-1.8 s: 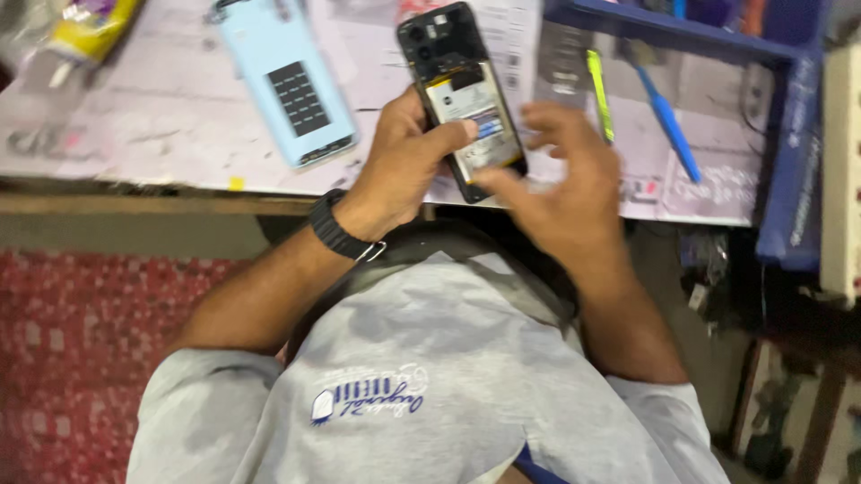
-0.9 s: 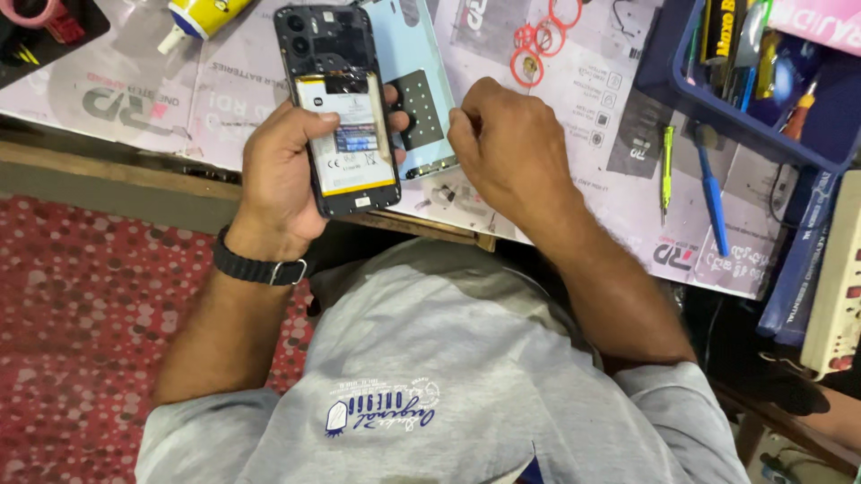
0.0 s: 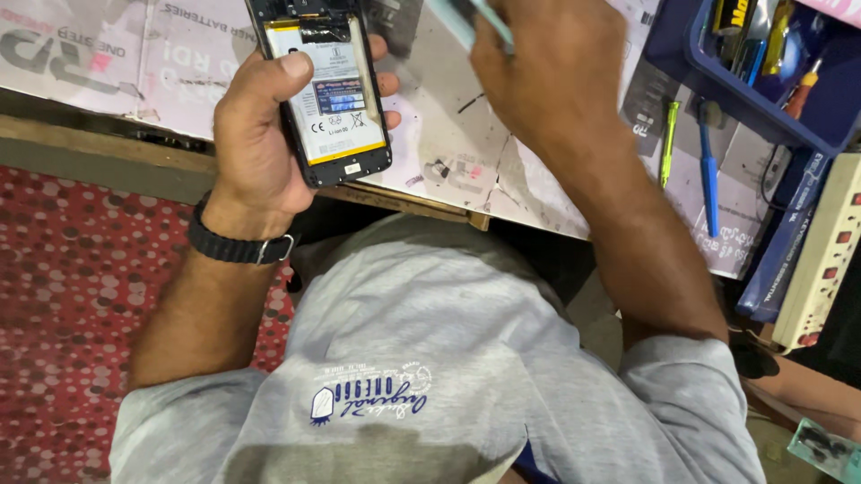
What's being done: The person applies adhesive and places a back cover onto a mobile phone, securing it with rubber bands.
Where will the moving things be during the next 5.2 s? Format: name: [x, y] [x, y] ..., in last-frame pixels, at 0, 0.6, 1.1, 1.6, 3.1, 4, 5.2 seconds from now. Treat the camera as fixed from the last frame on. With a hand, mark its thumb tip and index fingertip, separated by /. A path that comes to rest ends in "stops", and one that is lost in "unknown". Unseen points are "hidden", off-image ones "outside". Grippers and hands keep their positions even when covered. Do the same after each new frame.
black smartphone body: [323, 70] [382, 44] outside outside [491, 33] [472, 156] [473, 150]
light blue phone back cover: [471, 16] [527, 19] outside outside [489, 33] [471, 162] [466, 165]
left hand: [294, 64]/[348, 29] outside outside [374, 1]/outside [503, 35]/outside [414, 158]/[413, 131] [443, 170]/[444, 144]
right hand: [486, 28]/[495, 6] [548, 18]/outside [496, 97]/outside [464, 100]/outside [538, 101]/[547, 75] [518, 180]/[528, 151] [483, 184]/[501, 147]

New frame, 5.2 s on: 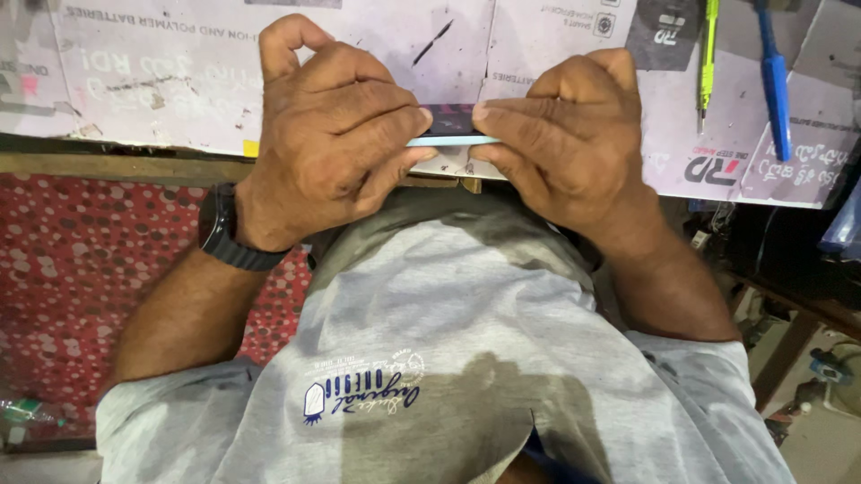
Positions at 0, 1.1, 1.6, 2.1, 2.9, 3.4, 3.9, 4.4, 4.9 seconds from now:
black smartphone body: [452, 124] [449, 122] [452, 106] [558, 102] [544, 76] [567, 91] [557, 91] [603, 77] [626, 39]
light blue phone back cover: [452, 140] [449, 133] [452, 106] [559, 97] [546, 72] [572, 80] [561, 77] [625, 16] hidden
left hand: [420, 152]/[416, 123] [380, 142]/[374, 112] [378, 39]/[365, 25] [547, 107]/[535, 45] [596, 95]/[582, 86] [511, 81]/[507, 54] [506, 82]/[519, 30] [599, 63]/[588, 37] [577, 70]/[544, 70]
right hand: [472, 159]/[485, 115] [521, 151]/[520, 111] [552, 112]/[548, 93] [601, 117]/[611, 93] [600, 107]/[617, 74] [598, 127]/[640, 89] [588, 112]/[621, 88] [592, 111]/[609, 94] [619, 78]/[624, 55]

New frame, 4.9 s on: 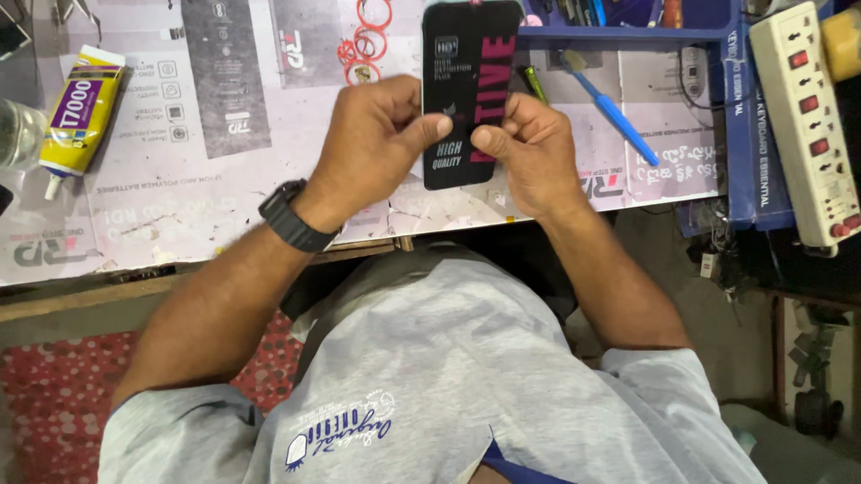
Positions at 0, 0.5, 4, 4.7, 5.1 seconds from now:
black smartphone body: [467, 94] [415, 73] [292, 72] outside [293, 18]
red rubber band: [374, 11] hidden [316, 27] outside outside
left hand: [446, 124]/[425, 132] [397, 70]/[372, 96] [300, 17]/[294, 20] outside [295, 24]/outside
right hand: [468, 120]/[470, 104] [457, 123]/[448, 113] outside outside outside

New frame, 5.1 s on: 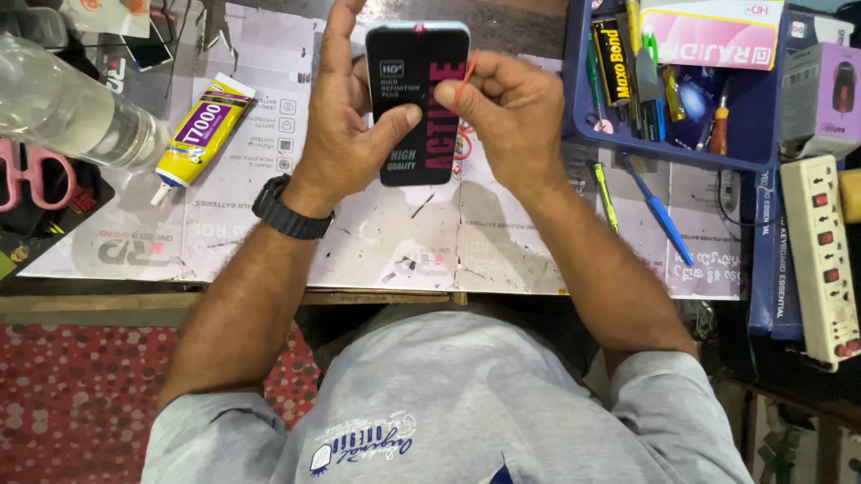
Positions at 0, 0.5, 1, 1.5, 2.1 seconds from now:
black smartphone body: [417, 105] [443, 133] [463, 158] [471, 162] [462, 137]
light blue phone back cover: [418, 27] [449, 87] [468, 105] [477, 125] hidden
red rubber band: [465, 81] [486, 125] [506, 136] [502, 137] [479, 119]
left hand: [419, 110]/[362, 1] [454, 134]/[442, 85] [476, 148]/[480, 111] [479, 156]/[490, 110] [480, 113]/[486, 58]
right hand: [443, 85]/[443, 63] [464, 131]/[474, 108] [479, 149]/[489, 113] [474, 165]/[493, 110] [467, 174]/[470, 152]

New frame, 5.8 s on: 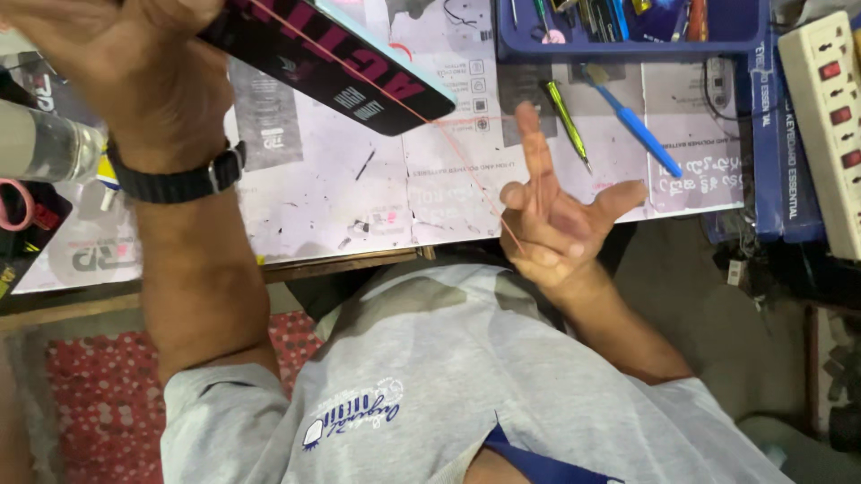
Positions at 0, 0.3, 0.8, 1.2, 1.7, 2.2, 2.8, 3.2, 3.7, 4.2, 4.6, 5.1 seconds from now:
black smartphone body: hidden [379, 152] [474, 242] [470, 210] [445, 239] [444, 256] [424, 252] [377, 198] [370, 152] [347, 106] [347, 109] [353, 135]
light blue phone back cover: hidden [379, 148] [474, 242] [470, 210] [445, 239] [444, 256] [424, 252] [377, 198] [370, 152] [347, 106] [347, 109] [353, 135]
red rubber band: [430, 124] [491, 153] [502, 215] [502, 180] [467, 201] [463, 226] [441, 249] [387, 187] [384, 145] [362, 99] [363, 102] [368, 124]
right hand: [660, 180]/[517, 104] [635, 159]/[513, 107] [592, 146]/[502, 95] [517, 154]/[518, 50] [475, 181]/[471, 48] [467, 198]/[458, 77] [486, 249]/[439, 182] [465, 282]/[446, 227] [461, 233]/[460, 175] [469, 165]/[511, 116] [460, 172]/[480, 108] [456, 178]/[455, 151]

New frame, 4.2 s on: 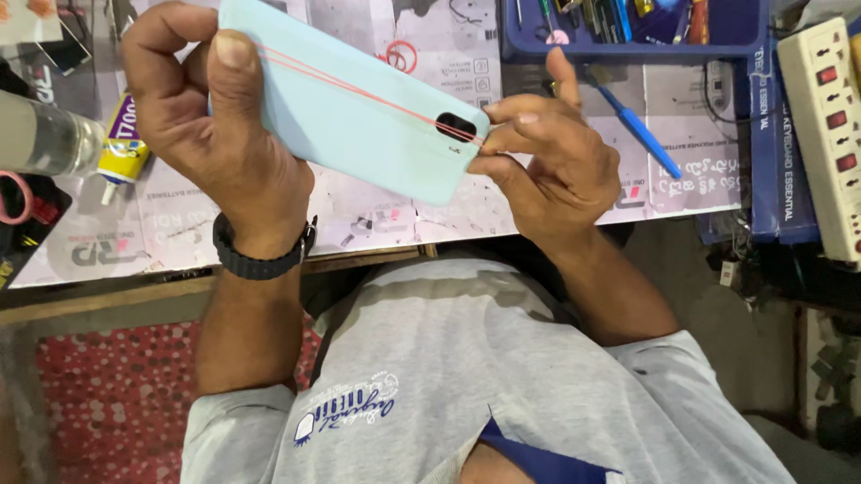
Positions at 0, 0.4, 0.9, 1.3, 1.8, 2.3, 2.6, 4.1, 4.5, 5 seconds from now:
black smartphone body: [350, 101] [350, 103] [355, 130] [349, 122] [354, 127] [291, 114] [324, 103] [355, 17] outside outside
light blue phone back cover: [350, 101] [350, 103] [355, 130] [349, 122] [354, 127] [291, 114] [324, 103] [355, 17] outside outside
red rubber band: [366, 94] [367, 97] [371, 118] [360, 113] [335, 107] [271, 118] [306, 150] [358, 55] [374, 32] [372, 23]
red rubber band: [401, 56] [401, 56] [401, 56] [401, 56] [401, 56] [401, 56] [403, 67] [429, 124] [453, 114] [444, 100]
left hand: [232, 44]/[219, 41] [240, 43]/[224, 48] [279, 56]/[267, 75] [263, 72]/[242, 61] [356, 145]/[354, 95] [295, 105]/[270, 35] [351, 87]/[334, 66] unknown
right hand: [475, 165]/[521, 117] [465, 171]/[488, 106] [460, 176]/[460, 149] [448, 170]/[449, 118] [391, 70]/[380, 63] [427, 40]/[440, 32] [412, 45]/[415, 37] [403, 127]/[434, 87] [414, 97]/[451, 69] [407, 84]/[443, 63]

